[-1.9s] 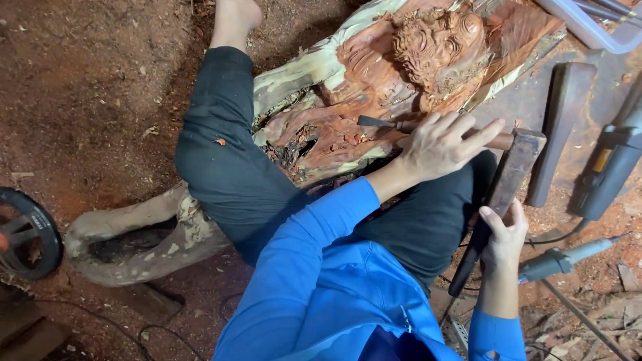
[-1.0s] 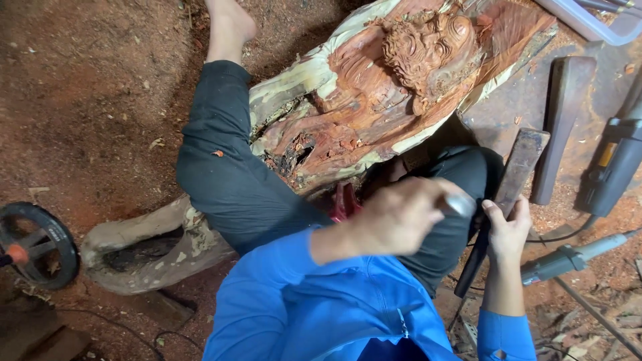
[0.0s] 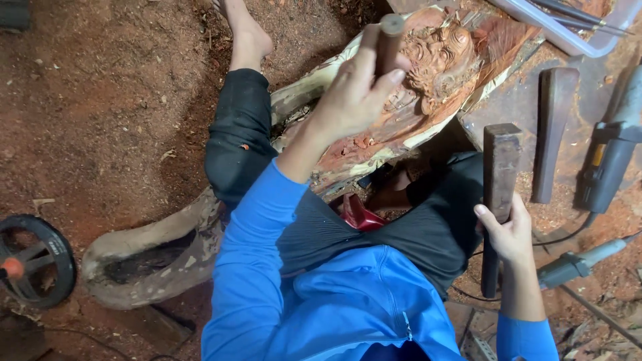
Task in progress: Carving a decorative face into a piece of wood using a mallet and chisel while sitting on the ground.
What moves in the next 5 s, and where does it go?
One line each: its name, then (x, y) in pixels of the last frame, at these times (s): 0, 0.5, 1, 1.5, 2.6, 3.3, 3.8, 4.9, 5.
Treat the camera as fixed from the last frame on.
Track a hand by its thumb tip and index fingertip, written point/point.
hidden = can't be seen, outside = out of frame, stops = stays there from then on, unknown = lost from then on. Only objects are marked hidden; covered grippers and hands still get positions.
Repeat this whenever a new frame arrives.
dark wooden mallet: (498, 196) (515, 158) (503, 117) (504, 148) (508, 150) (520, 150) (521, 152) (512, 167) (528, 165)
narrow wood-handled chisel: (386, 55) (375, 77) hidden hidden hidden (374, 80) hidden hidden (369, 86)
left hand: (400, 71)/(400, 32) (383, 93)/(389, 75) (391, 114)/(395, 106) (387, 141)/(388, 132) (384, 128)/(384, 118) (405, 94)/(397, 78) (400, 113)/(412, 96) (407, 132)/(421, 91) (381, 97)/(382, 73)
right hand: (479, 209)/(491, 191) (489, 181)/(519, 140) (515, 111)/(537, 100) (507, 144)/(525, 121) (509, 145)/(531, 125) (508, 154)/(541, 122) (512, 155)/(547, 123) (504, 172)/(539, 142) (517, 173)/(551, 137)

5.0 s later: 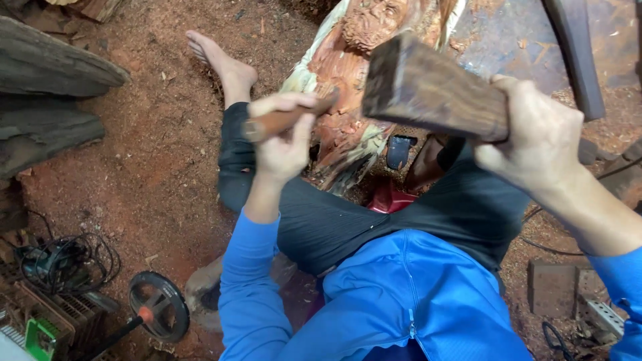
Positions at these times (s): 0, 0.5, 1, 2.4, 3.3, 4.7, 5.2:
dark wooden mallet: (487, 112) (458, 128) (434, 106) (430, 124) (442, 125) (538, 176) (543, 179)
narrow wood-handled chisel: (293, 115) (287, 114) hidden hidden hidden (355, 180) (396, 208)
left hand: (314, 116)/(292, 103) (303, 114)/(279, 103) (330, 120)/(318, 105) (337, 143)/(312, 107) (344, 148)/(315, 105) (372, 172)/(371, 175) (424, 198)/(420, 197)
right hand: (484, 124)/(491, 78) (458, 134)/(461, 94) (431, 110)/(431, 79) (425, 97)/(429, 85) (430, 97)/(443, 86) (514, 192)/(525, 193) (519, 192)/(527, 193)

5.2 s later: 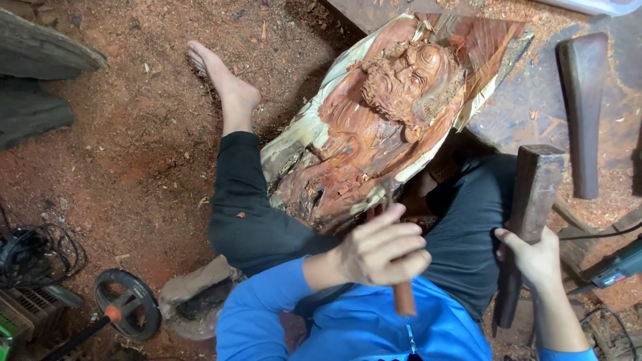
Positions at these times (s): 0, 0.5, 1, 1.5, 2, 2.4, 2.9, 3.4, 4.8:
dark wooden mallet: (526, 226) (527, 224) (521, 223) (524, 218) (529, 215) (531, 151) (533, 118) (531, 115) (542, 116)
narrow wood-handled chisel: (396, 256) (405, 270) (398, 265) (405, 254) (478, 255) (439, 65) outside outside outside
left hand: (426, 250)/(423, 251) (428, 284)/(428, 279) (418, 282)/(421, 274) (433, 289)/(435, 268) (513, 286)/(524, 296) (498, 100)/(496, 94) outside outside outside
right hand: (501, 234)/(509, 236) (502, 233)/(509, 235) (499, 228)/(507, 225) (500, 219)/(508, 220) (506, 219)/(513, 222) (514, 157)/(551, 147) (508, 124)/(549, 106) (508, 127)/(548, 108) (525, 116)/(562, 100)

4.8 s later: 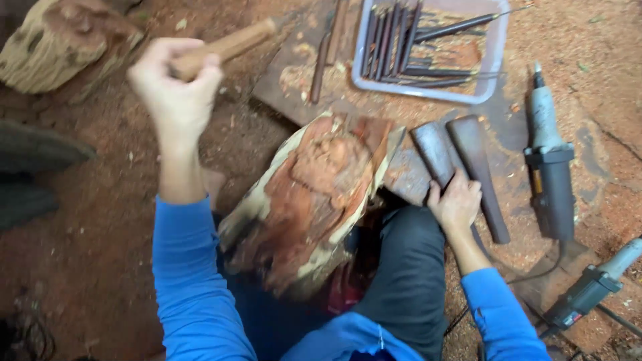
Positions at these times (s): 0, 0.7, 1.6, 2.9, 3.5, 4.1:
dark wooden mallet: (447, 183) (486, 293) (500, 293) (547, 321) (520, 300) (488, 271)
wide flat wood-handled chisel: (231, 47) (379, 289) (404, 242) (409, 257) (402, 236) (402, 228)
left hand: (214, 64)/(203, 49) (407, 328)/(400, 320) (435, 267)/(420, 259) (425, 271)/(423, 275) (427, 256)/(412, 250) (427, 246)/(416, 243)
right hand: (435, 184)/(458, 168) (473, 294)/(487, 278) (474, 322)/(488, 311) (491, 328)/(505, 314) (483, 313)/(488, 304) (480, 298)/(480, 282)

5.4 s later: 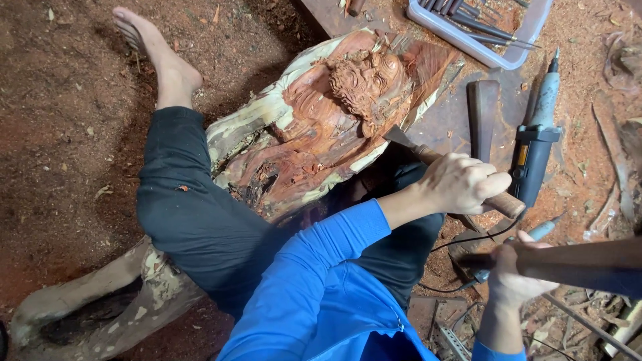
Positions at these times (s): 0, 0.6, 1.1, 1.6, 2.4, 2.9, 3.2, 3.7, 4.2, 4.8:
dark wooden mallet: (562, 264) (561, 251) (527, 234) (496, 250) (486, 229) (493, 238) (516, 254) (544, 266) (547, 240) (573, 266)
wide flat wood-handled chisel: (451, 170) (452, 158) (444, 176) (452, 181) (443, 174) (450, 182) (454, 180) (461, 184) (457, 179) (453, 177)
left hand: (491, 177)/(485, 186) (503, 166)/(488, 166) (495, 189)/(498, 182) (499, 212)/(485, 208) (480, 191)/(474, 192) (492, 199)/(484, 199) (507, 200)/(494, 197) (501, 200)/(503, 199) (496, 191)/(488, 195) (493, 188)/(493, 189)
right hand: (503, 244)/(518, 232) (504, 239)/(513, 235) (476, 245)/(497, 227) (459, 261)/(468, 253) (449, 240)/(459, 234) (448, 239)/(461, 234) (464, 243)/(480, 241) (501, 253)/(518, 244) (502, 244)/(518, 230) (541, 246)/(566, 237)

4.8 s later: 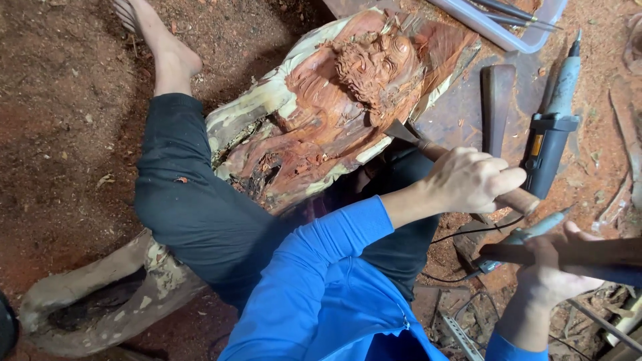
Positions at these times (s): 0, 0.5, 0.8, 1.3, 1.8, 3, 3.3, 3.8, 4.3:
dark wooden mallet: (582, 259) (555, 207) (565, 203) (537, 203) (568, 238) (583, 245) (542, 218) (576, 242) (511, 225)
wide flat wood-handled chisel: (459, 166) (449, 154) (446, 152) (440, 153) (451, 180) (440, 175) (430, 162) (427, 164) (431, 254)
left hand: (501, 177)/(502, 179) (519, 172)/(507, 163) (514, 170)/(501, 161) (505, 172)/(486, 163) (503, 198)/(502, 190) (490, 185)/(479, 188) (489, 179)/(467, 176) (470, 173)/(459, 176) (476, 273)/(454, 275)
right hand: (548, 238)/(575, 229) (532, 233)/(552, 231) (539, 229)/(559, 231) (516, 229)/(541, 224) (515, 234)/(533, 220) (529, 237)/(556, 228) (533, 236)/(556, 234) (526, 225)/(548, 220) (468, 247)/(485, 232)

